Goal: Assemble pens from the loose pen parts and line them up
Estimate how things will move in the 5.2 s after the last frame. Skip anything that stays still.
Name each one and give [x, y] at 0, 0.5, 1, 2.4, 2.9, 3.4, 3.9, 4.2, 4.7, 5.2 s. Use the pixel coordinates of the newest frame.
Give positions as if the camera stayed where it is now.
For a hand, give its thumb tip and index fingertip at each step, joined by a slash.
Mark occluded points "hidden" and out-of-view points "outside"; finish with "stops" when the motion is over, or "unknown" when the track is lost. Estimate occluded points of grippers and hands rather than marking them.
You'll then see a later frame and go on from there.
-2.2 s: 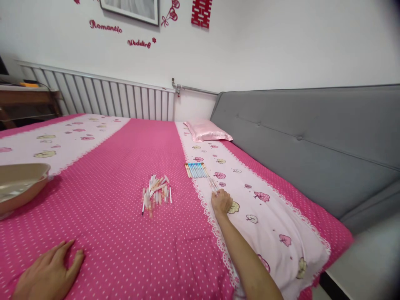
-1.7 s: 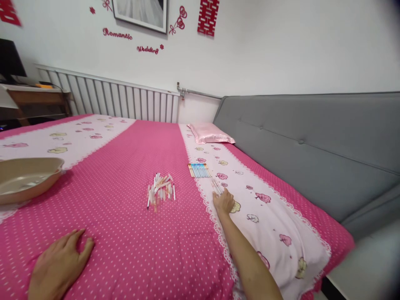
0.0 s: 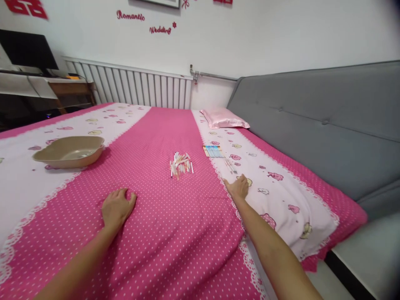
right hand: [225, 179]/[242, 175] [225, 179]/[242, 174] [224, 179]/[241, 174] [224, 181]/[241, 177] [224, 181]/[241, 178] [234, 197]/[252, 193] stops

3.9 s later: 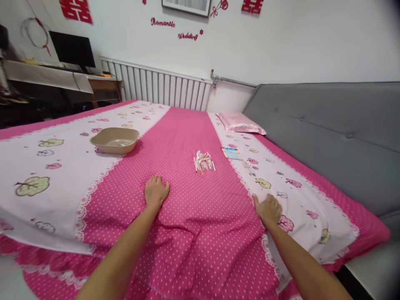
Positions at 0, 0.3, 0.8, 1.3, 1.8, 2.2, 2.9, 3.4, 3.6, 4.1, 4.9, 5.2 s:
lilac pen grip section: hidden hidden hidden hidden hidden hidden hidden hidden hidden [203, 165] [199, 161] [193, 163]
left hand: [167, 181]/[161, 177] [166, 181]/[161, 177] [167, 180]/[160, 176] [168, 178]/[160, 175] [166, 179]/[160, 176] [172, 176]/[164, 174] [202, 173]/[200, 164] [198, 173]/[201, 168] [200, 174]/[200, 167] [203, 177]/[201, 169] [200, 166]/[197, 164] [196, 163]/[196, 163]
right hand: [255, 195]/[270, 194] [255, 196]/[269, 195] [256, 195]/[270, 193] [257, 193]/[271, 192] [272, 197]/[283, 197] [274, 179]/[288, 181] [194, 151]/[194, 151] [205, 156]/[201, 156] [209, 159]/[205, 155] [211, 160]/[209, 158] [199, 165]/[201, 163] [198, 165]/[196, 165]

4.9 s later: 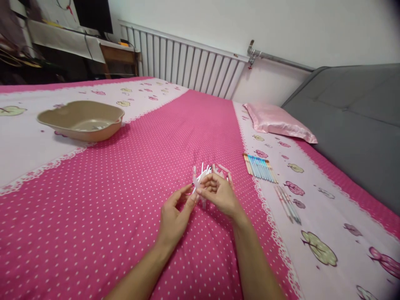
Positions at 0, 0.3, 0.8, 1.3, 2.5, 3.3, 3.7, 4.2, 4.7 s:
lilac pen grip section: [196, 183] [182, 188] [176, 185] [177, 186] [185, 190] [193, 195] [194, 194] [190, 191] [185, 189]
white pen refill: hidden hidden hidden hidden [211, 174] [217, 172] [204, 177] [192, 181] [187, 180]
left hand: [196, 195]/[193, 185] [189, 190]/[191, 185] [181, 187]/[185, 184] [182, 188]/[186, 184] [188, 195]/[190, 186] [195, 199]/[201, 192] [195, 200]/[200, 189] [191, 196]/[196, 190] [188, 194]/[189, 188]
right hand: [196, 191]/[201, 185] [193, 193]/[191, 190] [192, 190]/[190, 189] [189, 192]/[186, 189] [211, 174]/[215, 170] [217, 178]/[231, 153] [206, 182]/[211, 158] [227, 174]/[228, 156] [232, 185]/[232, 177]

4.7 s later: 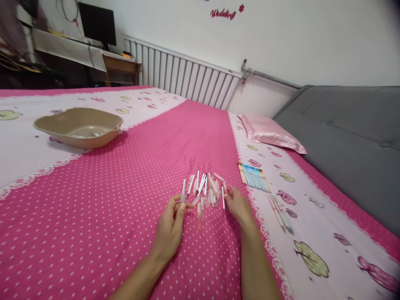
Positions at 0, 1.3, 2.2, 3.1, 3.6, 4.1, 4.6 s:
lilac pen grip section: [182, 198] [185, 200] [185, 199] [195, 205] stops
white pen refill: [184, 189] [185, 189] [184, 189] [201, 197] [201, 195] hidden hidden
translucent lilac pen barrel: hidden hidden [211, 186] [218, 175] [214, 176] [204, 180] [203, 182]
left hand: [185, 203]/[186, 197] [188, 204]/[188, 198] [188, 205]/[189, 198] [194, 210]/[199, 203] [193, 210]/[199, 203] [193, 210]/[199, 205] [193, 209]/[199, 207]
right hand: [228, 194]/[228, 186] [227, 192]/[227, 188] [203, 204]/[206, 191] [214, 181]/[225, 163] [209, 183]/[220, 165] [198, 191]/[208, 169] [195, 193]/[200, 176]

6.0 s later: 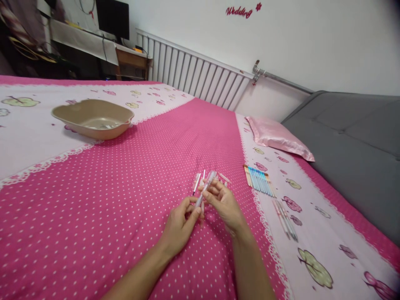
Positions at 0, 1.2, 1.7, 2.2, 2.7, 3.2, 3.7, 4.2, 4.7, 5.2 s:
lilac pen grip section: [199, 202] [201, 203] [199, 203] [201, 203] [200, 207] [197, 205] [200, 205] [204, 203] [204, 205] [205, 209]
translucent lilac pen barrel: [210, 180] [209, 183] [206, 182] [208, 182] [206, 182] [203, 182] [210, 179] [220, 175] [218, 174] [216, 176]
left hand: [201, 208]/[202, 205] [201, 209]/[206, 208] [200, 208]/[206, 209] [200, 207]/[206, 214] [204, 209]/[207, 211] [204, 210]/[199, 213] [202, 206]/[208, 214] [198, 201]/[209, 214] [205, 213]/[209, 224] [210, 220]/[205, 227]
right hand: [203, 193]/[203, 182] [201, 193]/[201, 187] [202, 194]/[202, 179] [202, 194]/[199, 181] [200, 198]/[197, 192] [197, 198]/[195, 192] [203, 193]/[199, 186] [214, 184]/[211, 178] [213, 186]/[209, 180] [206, 192]/[210, 186]

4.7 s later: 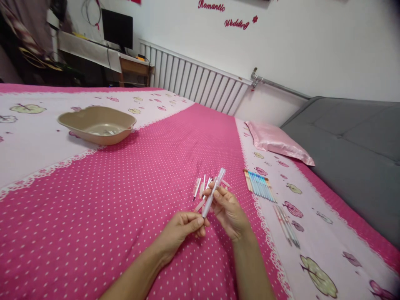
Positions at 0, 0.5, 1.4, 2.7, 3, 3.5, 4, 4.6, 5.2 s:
lilac pen grip section: [206, 210] [206, 214] [207, 218] [207, 218] [206, 218] [197, 190] [284, 213] [283, 220] [284, 218]
translucent lilac pen barrel: [219, 179] [216, 182] [221, 188] [221, 186] [217, 186] [197, 164] [284, 193] [281, 205] [282, 206]
left hand: [206, 218]/[210, 229] [212, 226]/[206, 233] [214, 232]/[201, 232] [211, 228]/[203, 234] [213, 230]/[204, 235] [203, 206]/[199, 203] [201, 225]/[194, 220] stops
right hand: [214, 191]/[210, 185] [207, 197]/[211, 192] [210, 196]/[214, 189] [212, 197]/[211, 190] [209, 198]/[207, 192] [194, 197]/[191, 198] [284, 220]/[276, 220] [288, 229]/[286, 226] [286, 226]/[285, 225]

